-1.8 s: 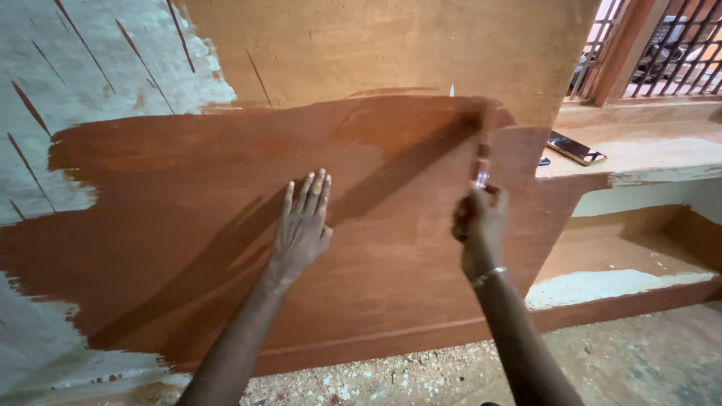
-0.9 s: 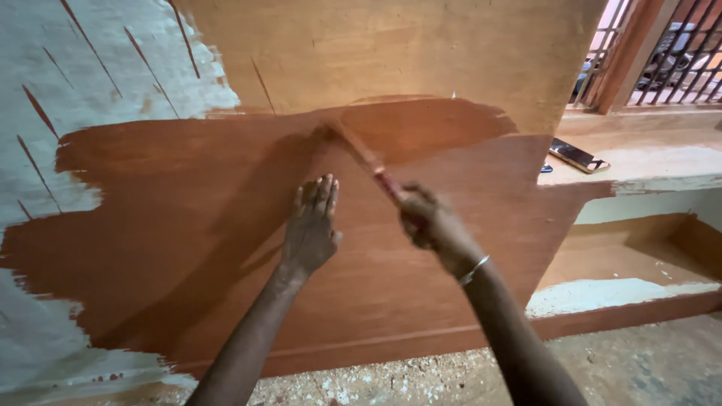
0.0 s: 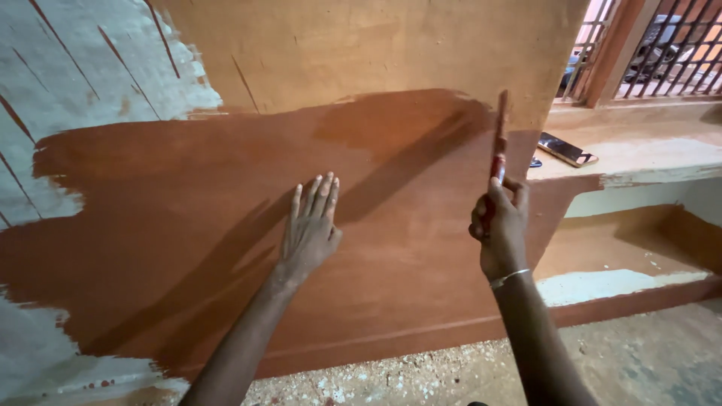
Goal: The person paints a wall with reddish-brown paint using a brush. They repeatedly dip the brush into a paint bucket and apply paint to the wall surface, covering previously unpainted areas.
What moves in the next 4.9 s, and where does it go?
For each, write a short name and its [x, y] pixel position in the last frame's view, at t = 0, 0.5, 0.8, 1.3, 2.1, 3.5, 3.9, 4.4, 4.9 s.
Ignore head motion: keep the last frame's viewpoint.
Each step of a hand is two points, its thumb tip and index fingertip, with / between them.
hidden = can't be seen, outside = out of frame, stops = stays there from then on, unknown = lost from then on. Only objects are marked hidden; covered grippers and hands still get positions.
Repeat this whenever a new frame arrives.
paintbrush with red handle: [499, 160] [505, 169] [441, 174] [520, 177] [417, 201] [422, 175] [311, 202] [428, 171] [517, 179]
left hand: [333, 226]/[333, 179] [355, 227]/[359, 182] [363, 231]/[366, 186] [361, 234]/[367, 189] [360, 244]/[364, 200] [313, 249]/[314, 208] [314, 247]/[317, 206] [326, 251]/[329, 206] [327, 248]/[332, 208]
right hand: [487, 176]/[489, 173] [507, 177]/[507, 186] [456, 199]/[456, 194] [512, 192]/[518, 192] [451, 218]/[446, 217] [422, 193]/[427, 196] [351, 221]/[343, 210] [426, 197]/[434, 184] [504, 191]/[511, 198]

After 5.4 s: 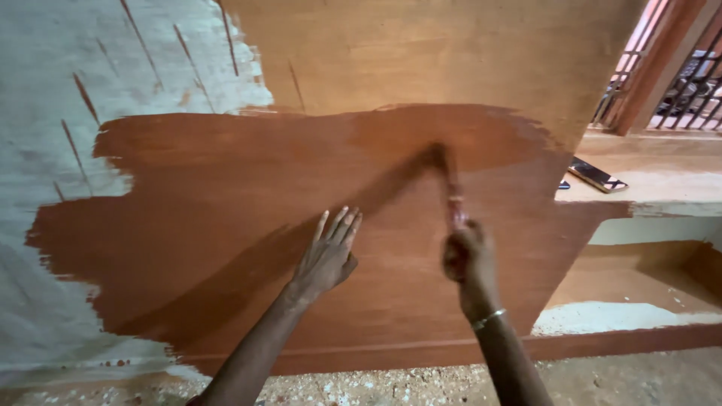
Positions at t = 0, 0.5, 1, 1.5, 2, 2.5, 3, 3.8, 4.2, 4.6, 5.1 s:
paintbrush with red handle: [455, 203] [335, 198] [326, 192] [379, 166] [453, 168] [418, 169] [401, 165] [554, 181] [370, 213] [402, 220] [306, 377]
left hand: [349, 254]/[354, 216] [330, 257]/[332, 221] [330, 259]/[332, 217] [338, 257]/[339, 215] [332, 255]/[333, 215] [336, 252]/[336, 210] [344, 250]/[347, 210] [365, 246]/[370, 206] [359, 254]/[365, 221] [333, 288]/[338, 248] outside
right hand: [455, 228]/[457, 222] [360, 215]/[362, 218] [349, 211]/[345, 202] [380, 183]/[390, 186] [430, 178]/[439, 179] [423, 177]/[421, 188] [410, 187]/[412, 188] [544, 183]/[550, 188] [394, 239]/[389, 230] [405, 241]/[410, 232] [317, 390]/[319, 375]

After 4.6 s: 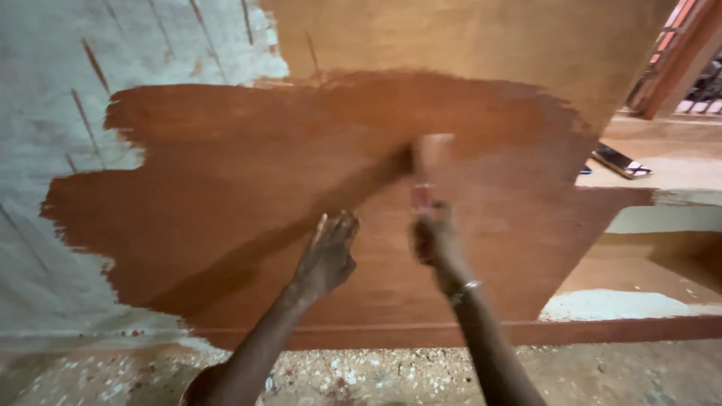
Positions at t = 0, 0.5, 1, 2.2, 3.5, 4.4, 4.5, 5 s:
paintbrush with red handle: [423, 192] [321, 344] outside [273, 394] [253, 390] [290, 384] [284, 394] [299, 390]
left hand: [348, 259]/[354, 219] outside outside outside outside outside outside outside
right hand: [425, 212]/[430, 204] [332, 357]/[333, 343] outside [308, 381]/[273, 388] [278, 395]/[263, 384] [312, 392]/[295, 381] [301, 396]/[289, 383] [312, 383]/[311, 391]

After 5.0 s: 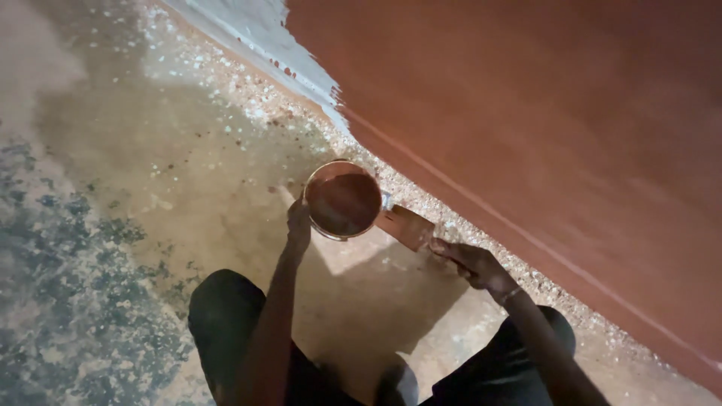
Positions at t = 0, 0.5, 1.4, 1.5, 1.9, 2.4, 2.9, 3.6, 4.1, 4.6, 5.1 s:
paintbrush with red handle: [432, 242] [431, 245] [412, 212] [409, 200] [415, 151] outside outside outside outside outside outside
left hand: [308, 199]/[309, 185] [316, 200]/[314, 194] [316, 200]/[318, 188] [323, 189]/[325, 180] [349, 166]/[350, 160] [372, 66]/[375, 44] outside outside outside outside outside
right hand: [451, 249]/[438, 251] [451, 261]/[438, 241] [432, 242]/[423, 231] [423, 234]/[417, 216] [425, 172]/[413, 159] [521, 33]/[505, 19] outside outside outside outside outside

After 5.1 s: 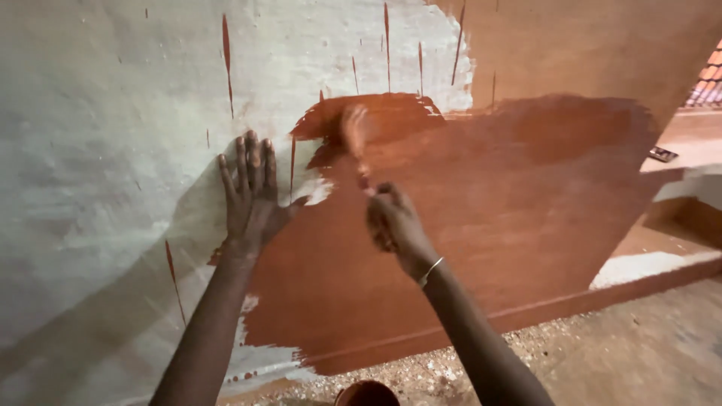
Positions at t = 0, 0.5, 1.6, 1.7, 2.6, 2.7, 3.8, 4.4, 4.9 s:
paintbrush with red handle: [365, 180] [514, 173] [547, 149] [586, 154] [503, 150] [432, 172] [444, 165] [467, 180] [456, 193]
left hand: [308, 198]/[265, 143] [305, 208]/[256, 155] [384, 222]/[383, 183] [390, 221]/[387, 181] [376, 242]/[370, 207] [368, 246]/[364, 212] [341, 257]/[331, 229] [335, 269]/[324, 243] [345, 270]/[335, 243]
right hand: [375, 193]/[377, 200] [502, 179]/[504, 187] [555, 159]/[556, 171] [582, 156]/[585, 169] [509, 161]/[511, 172] [459, 186]/[458, 194] [436, 172]/[442, 182] [458, 186]/[462, 203] [456, 205]/[458, 215]

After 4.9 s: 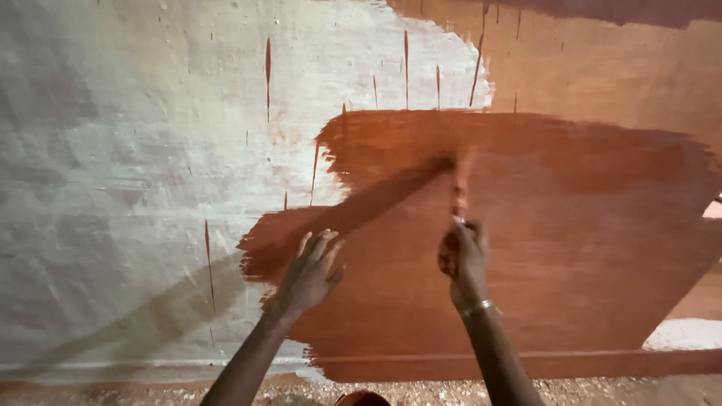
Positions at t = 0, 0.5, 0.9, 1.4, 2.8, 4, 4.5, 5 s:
paintbrush with red handle: [459, 209] [408, 208] [446, 207] [579, 195] [552, 178] [528, 179] [516, 199] [341, 207]
left hand: [344, 266]/[340, 239] [362, 274]/[362, 246] [393, 266]/[394, 238] [423, 261]/[425, 234] [496, 243]/[500, 220] [452, 258]/[454, 235] [410, 267]/[409, 242] [370, 268]/[371, 256]
right hand: [458, 220]/[459, 231] [417, 221]/[420, 238] [456, 225]/[455, 230] [572, 204]/[574, 212] [573, 195]/[567, 193] [523, 198]/[517, 208] [521, 213]/[520, 220] [357, 218]/[353, 220]

